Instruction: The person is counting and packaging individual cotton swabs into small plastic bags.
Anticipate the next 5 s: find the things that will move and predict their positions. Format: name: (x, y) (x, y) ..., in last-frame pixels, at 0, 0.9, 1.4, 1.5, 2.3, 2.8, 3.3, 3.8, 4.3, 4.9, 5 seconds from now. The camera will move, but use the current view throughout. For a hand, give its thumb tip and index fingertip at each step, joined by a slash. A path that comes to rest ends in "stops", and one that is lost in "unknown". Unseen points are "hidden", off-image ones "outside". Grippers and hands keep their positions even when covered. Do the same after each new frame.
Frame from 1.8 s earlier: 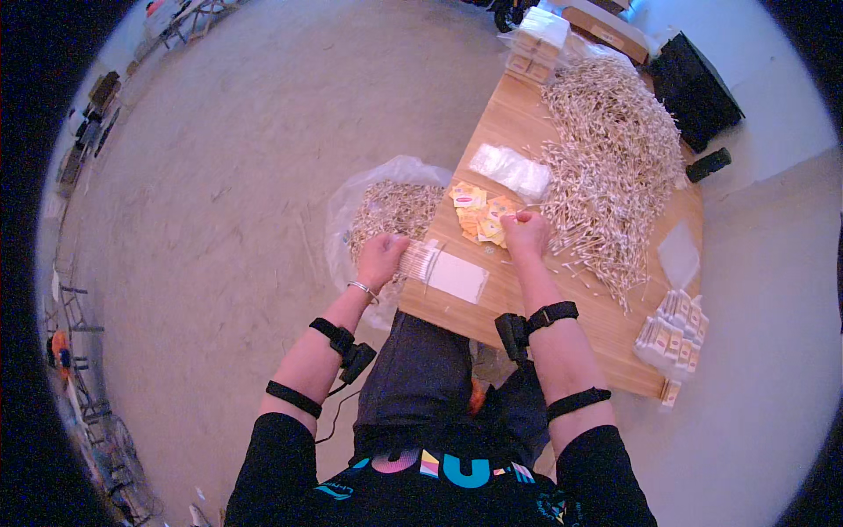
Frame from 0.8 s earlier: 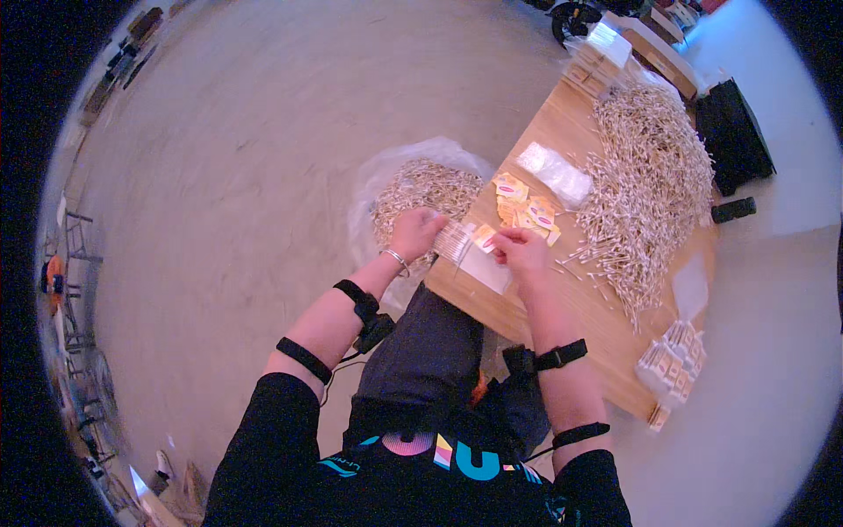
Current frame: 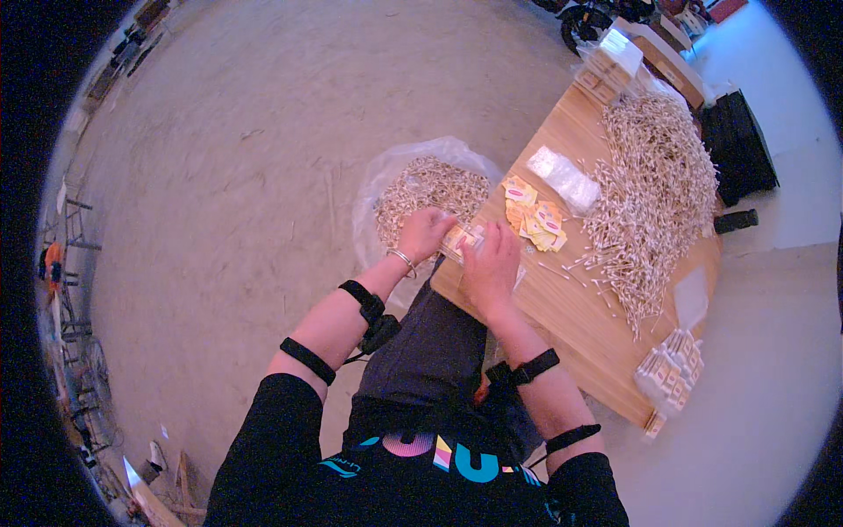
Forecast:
left hand: (454, 219)/(442, 227) (520, 279)/(534, 251) (582, 257)/(586, 221) (589, 268)/(595, 234) (624, 247)/(618, 215) (575, 226)/(583, 191) (571, 220)/(581, 178) (582, 230)/(583, 205) (590, 244)/(592, 231) (543, 210)/(565, 162) (532, 205)/(558, 160)
right hand: (460, 250)/(489, 225) (571, 302)/(575, 298) (588, 315)/(592, 313) (587, 315)/(591, 313) (584, 316)/(590, 314) (587, 315)/(593, 313) (585, 314)/(593, 311) (586, 315)/(593, 312) (582, 315)/(591, 312) (588, 310)/(598, 301) (589, 285)/(602, 274)

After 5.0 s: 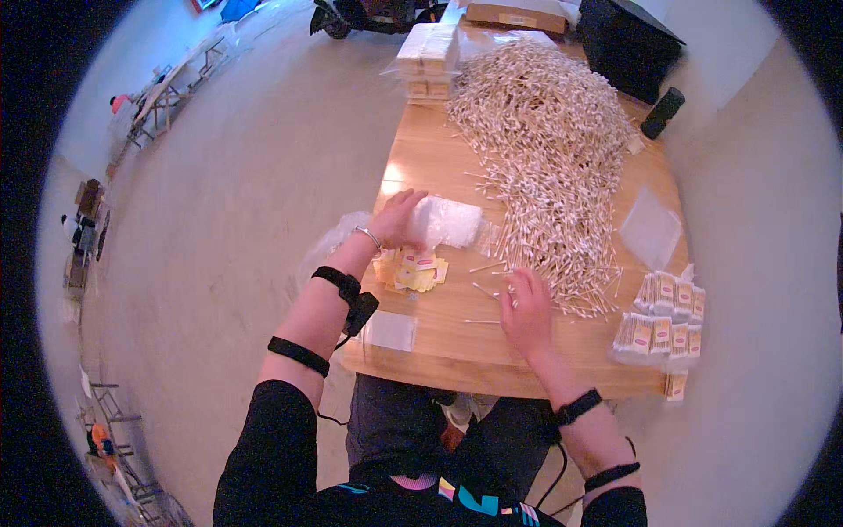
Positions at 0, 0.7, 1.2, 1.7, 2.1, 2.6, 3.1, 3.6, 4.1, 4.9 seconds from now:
left hand: (423, 248)/(426, 190) (436, 245)/(438, 202) (439, 246)/(439, 206) (440, 233)/(438, 204) (437, 228)/(443, 200) (440, 223)/(443, 212) (436, 220)/(434, 197) (483, 322)/(496, 298) (498, 311)/(500, 290) (485, 305)/(487, 294)
right hand: (508, 295)/(515, 277) (471, 237)/(479, 213) (479, 236)/(481, 221) (484, 209)/(484, 205) (461, 217)/(463, 214) (480, 207)/(482, 204) (506, 226)/(511, 223) (521, 310)/(521, 295) (526, 309)/(526, 296) (357, 509)/(300, 487)

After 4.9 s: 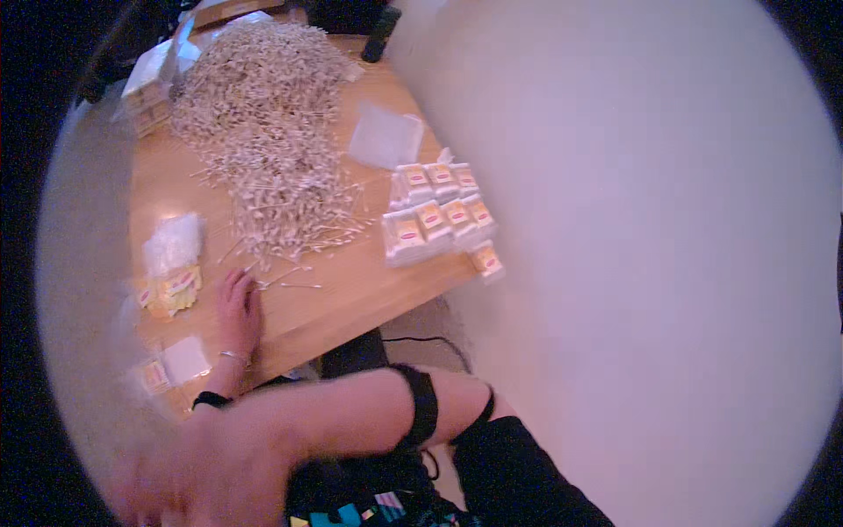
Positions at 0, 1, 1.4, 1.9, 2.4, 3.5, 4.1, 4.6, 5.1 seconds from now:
small bunch of cotton swabs: hidden hidden hidden hidden (275, 274) (264, 282) (263, 298) (266, 300) (270, 301)
left hand: (256, 289)/(253, 278) (271, 291)/(266, 285) (270, 289)/(266, 287) (272, 291)/(266, 287) (268, 289)/(259, 275) (259, 291)/(257, 283) (257, 313)/(255, 305) (257, 314)/(257, 294) (261, 317)/(263, 303)
right hand: (187, 525)/(136, 516) (289, 256)/(281, 237) (253, 245)/(240, 223) (243, 233)/(233, 211) (290, 257)/(284, 230) (302, 267)/(301, 256) (307, 265)/(306, 259) (278, 287)/(278, 271) (277, 275)/(272, 261)

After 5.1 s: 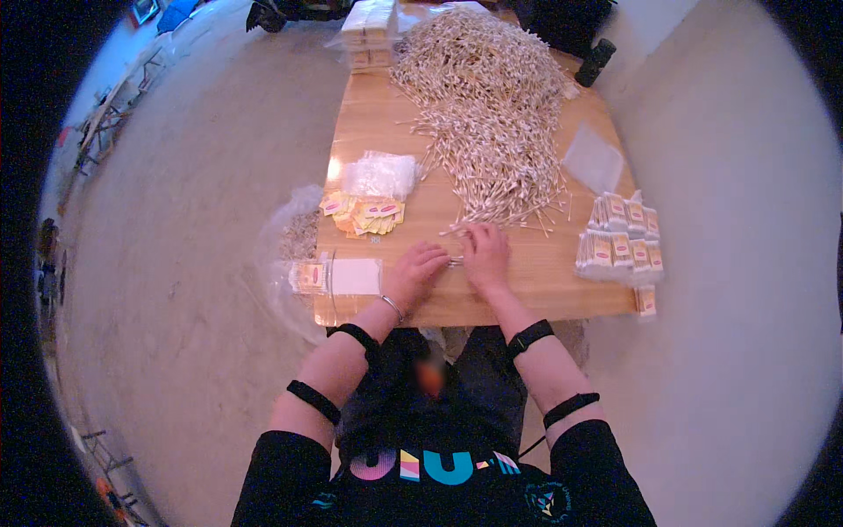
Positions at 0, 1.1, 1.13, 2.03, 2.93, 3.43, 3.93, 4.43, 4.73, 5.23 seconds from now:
small bunch of cotton swabs: (452, 260) (462, 254) (463, 254) (463, 256) (450, 256) (454, 257) (433, 255) (428, 265) (435, 255) (435, 256)
left hand: (438, 270)/(447, 259) (442, 266)/(443, 245) (442, 265)/(443, 246) (441, 268)/(445, 258) (448, 269)/(437, 234) (445, 270)/(441, 243) (414, 244)/(417, 228) (405, 239)/(410, 224) (405, 238)/(407, 222) (409, 243)/(410, 228)
right hand: (466, 240)/(466, 227) (489, 255)/(491, 248) (493, 252)/(495, 247) (490, 250)/(490, 242) (466, 243)/(466, 233) (481, 249)/(484, 232) (428, 275)/(443, 237) (423, 298)/(434, 252) (446, 267)/(459, 229) (447, 252)/(458, 219)

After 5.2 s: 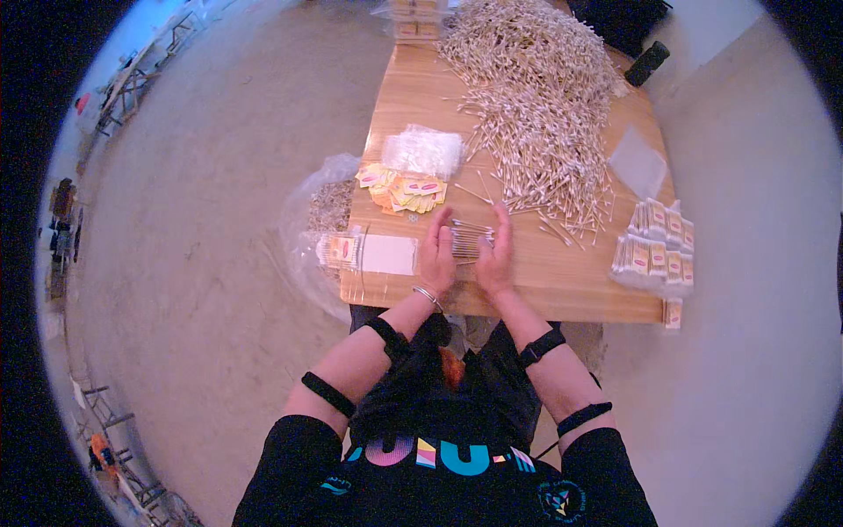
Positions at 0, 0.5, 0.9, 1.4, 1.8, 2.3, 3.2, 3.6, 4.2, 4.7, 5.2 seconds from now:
right hand: (482, 238)/(496, 205) (483, 237)/(486, 214) (475, 245)/(491, 212) (462, 264)/(476, 229) (479, 244)/(475, 226) (485, 239)/(479, 224) (483, 239)/(489, 216) (482, 235)/(482, 221) (483, 242)/(490, 218) (456, 274)/(479, 233) (451, 276)/(475, 234)

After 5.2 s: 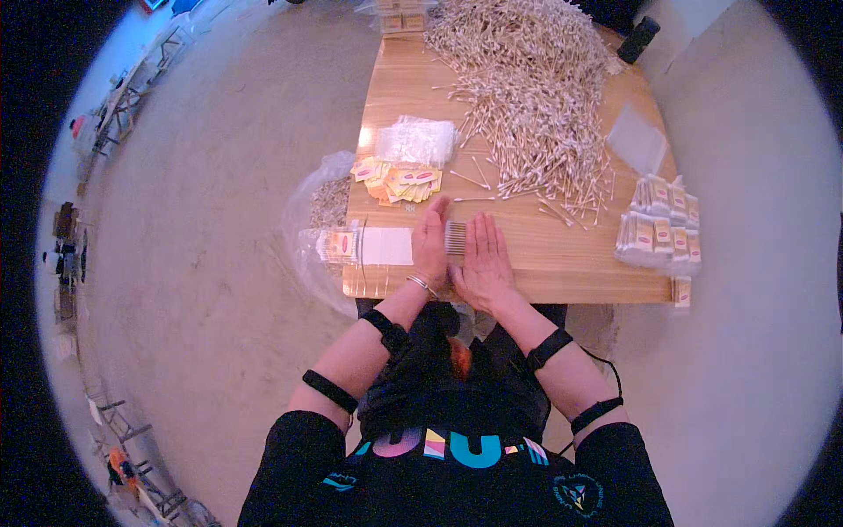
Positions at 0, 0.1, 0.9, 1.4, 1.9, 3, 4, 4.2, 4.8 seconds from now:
small bunch of cotton swabs: (460, 238) (460, 239) (457, 237) (457, 236) (457, 234) (458, 235) (459, 240) (460, 243) (417, 239)
left hand: (430, 209)/(442, 197) (432, 209)/(442, 197) (459, 290)/(457, 252) (467, 290)/(458, 248) (468, 283)/(457, 240) (465, 263)/(457, 228) (456, 258)/(452, 225) (454, 253)/(450, 225) (396, 215)/(402, 200)
right hand: (453, 264)/(475, 220) (453, 263)/(475, 220) (449, 268)/(473, 218) (451, 264)/(474, 217) (452, 269)/(473, 218) (454, 262)/(472, 219) (450, 270)/(473, 220) (451, 272)/(474, 223) (411, 262)/(431, 221)

